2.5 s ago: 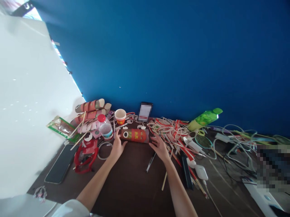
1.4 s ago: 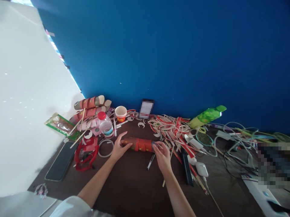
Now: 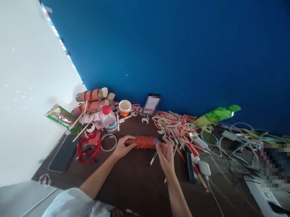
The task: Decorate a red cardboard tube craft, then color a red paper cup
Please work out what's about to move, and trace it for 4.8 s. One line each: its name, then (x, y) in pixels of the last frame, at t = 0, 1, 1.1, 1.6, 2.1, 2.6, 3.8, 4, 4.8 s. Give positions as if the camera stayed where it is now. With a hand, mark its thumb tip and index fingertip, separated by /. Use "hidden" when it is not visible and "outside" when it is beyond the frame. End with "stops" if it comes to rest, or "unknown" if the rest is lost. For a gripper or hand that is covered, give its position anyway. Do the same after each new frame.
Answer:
long black stapler: (190, 166) (190, 166) (190, 166) (189, 163) (201, 168) (177, 159) (166, 161) (164, 163) (162, 159)
right hand: (158, 144)/(162, 138) (188, 168)/(189, 166) (196, 173)/(196, 169) (187, 166)/(190, 163) (202, 173)/(201, 174) (177, 165)/(180, 163) (164, 164)/(166, 162) (163, 164)/(162, 159) (164, 161)/(160, 155)

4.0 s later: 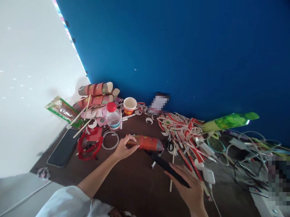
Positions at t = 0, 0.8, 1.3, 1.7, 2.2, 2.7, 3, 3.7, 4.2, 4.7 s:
long black stapler: (169, 169) (166, 164) (164, 163) (164, 164) (164, 164) (167, 165) stops
left hand: (137, 145)/(135, 142) (137, 145)/(132, 141) (137, 145)/(130, 143) (137, 146)/(129, 144) (138, 146)/(129, 145) (137, 145)/(128, 144) (137, 145)/(128, 143) (138, 146)/(129, 146) stops
right hand: (168, 170)/(168, 165) (168, 166)/(166, 159) (173, 167)/(166, 159) (174, 167)/(167, 160) (175, 169)/(168, 161) (177, 170)/(172, 163) (177, 169)/(172, 163) (174, 167)/(169, 160) (174, 166)/(168, 160) (176, 168)/(170, 161)

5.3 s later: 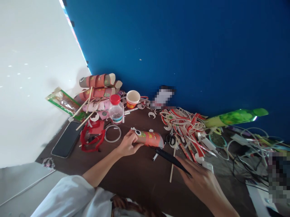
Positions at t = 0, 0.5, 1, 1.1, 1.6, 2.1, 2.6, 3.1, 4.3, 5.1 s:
long black stapler: (172, 160) (177, 161) (194, 164) (199, 167) (196, 164) (197, 167) stops
wooden chopstick: (173, 165) (173, 165) (173, 165) (173, 165) (173, 165) (174, 166) (164, 165) (194, 165) (172, 136) (170, 140)
left hand: (141, 142)/(132, 143) (141, 141)/(132, 141) (138, 136)/(129, 137) (138, 136)/(129, 136) (139, 136)/(130, 137) (139, 137)/(130, 138) (139, 137)/(131, 139) (140, 137)/(131, 139) (141, 138)/(130, 139) (141, 136)/(131, 134)
right hand: (181, 163)/(174, 156) (178, 163)/(176, 158) (197, 175)/(196, 175) (200, 176)/(199, 178) (191, 170)/(199, 166) (182, 169)/(170, 162) (169, 165)/(160, 162) (176, 155)/(173, 153) (161, 136)/(158, 136) (160, 141)/(159, 145)

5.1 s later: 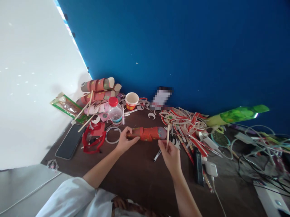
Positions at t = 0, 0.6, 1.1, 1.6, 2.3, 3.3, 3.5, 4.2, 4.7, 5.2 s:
red cardboard tube fish craft: (147, 134) (154, 134) (157, 139) (148, 140) (147, 131) (148, 122) (149, 122) (150, 123) (148, 123) (148, 122)
wooden chopstick: (168, 139) (167, 141) (173, 137) (165, 135) (187, 139) (183, 167) (181, 167) (182, 167) (185, 163) (179, 149)
left hand: (140, 137)/(131, 135) (144, 139)/(141, 131) (140, 139)/(137, 133) (153, 136)/(149, 130) (151, 129)/(145, 123) (152, 122)/(144, 118) (151, 123)/(143, 118) (149, 123)/(144, 118) (151, 122)/(146, 119) (153, 125)/(147, 120)
right hand: (159, 140)/(159, 145) (157, 139)/(158, 140) (164, 137)/(165, 139) (156, 135)/(157, 133) (182, 137)/(170, 134) (170, 151)/(168, 149) (168, 150)/(166, 147) (168, 151)/(165, 148) (171, 148)/(166, 144) (175, 140)/(171, 142)

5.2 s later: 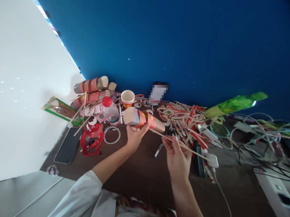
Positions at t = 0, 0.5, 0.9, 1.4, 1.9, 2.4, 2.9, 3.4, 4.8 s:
red cardboard tube fish craft: (145, 120) (145, 120) (146, 121) (146, 120) (145, 120) (148, 129) (148, 129) (149, 130) (146, 124)
wooden chopstick: (179, 144) (188, 158) (183, 166) (181, 167) (174, 165) (168, 146) (157, 137) (162, 133) (193, 134)
left hand: (151, 122)/(144, 117) (150, 121)/(145, 119) (144, 118)/(140, 117) (145, 119)/(141, 114) (146, 119)/(143, 117) (155, 126)/(150, 121) (154, 125)/(150, 121) (155, 126)/(150, 123) (149, 120)/(145, 116)
right hand: (174, 136)/(170, 138) (174, 144)/(170, 139) (166, 148)/(163, 145) (164, 148)/(162, 143) (162, 148)/(159, 143) (157, 136)/(153, 130) (154, 133)/(153, 131) (152, 132)/(156, 134) (192, 132)/(170, 126)

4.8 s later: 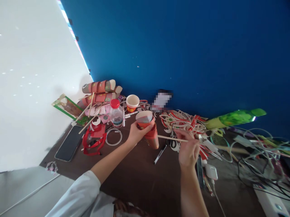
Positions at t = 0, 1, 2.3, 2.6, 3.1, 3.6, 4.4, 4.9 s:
red cardboard tube fish craft: (149, 129) (146, 122) (153, 127) (148, 132) stops
wooden chopstick: (195, 142) (182, 168) (163, 143) (160, 144) (164, 145) (186, 168) (173, 161) (174, 156)
left hand: (153, 125)/(148, 121) (147, 121)/(142, 118) (148, 130)/(143, 126) (148, 135)/(145, 134) (148, 132)/(145, 135) (148, 131)/(146, 134) (148, 131)/(147, 134) (148, 131)/(147, 136)
right hand: (194, 141)/(173, 133) (167, 148)/(161, 142) (156, 139)/(163, 132) (153, 142)/(156, 134) (157, 142)/(162, 130) (174, 153)/(165, 147) (162, 147)/(156, 146) (162, 144)/(156, 144)

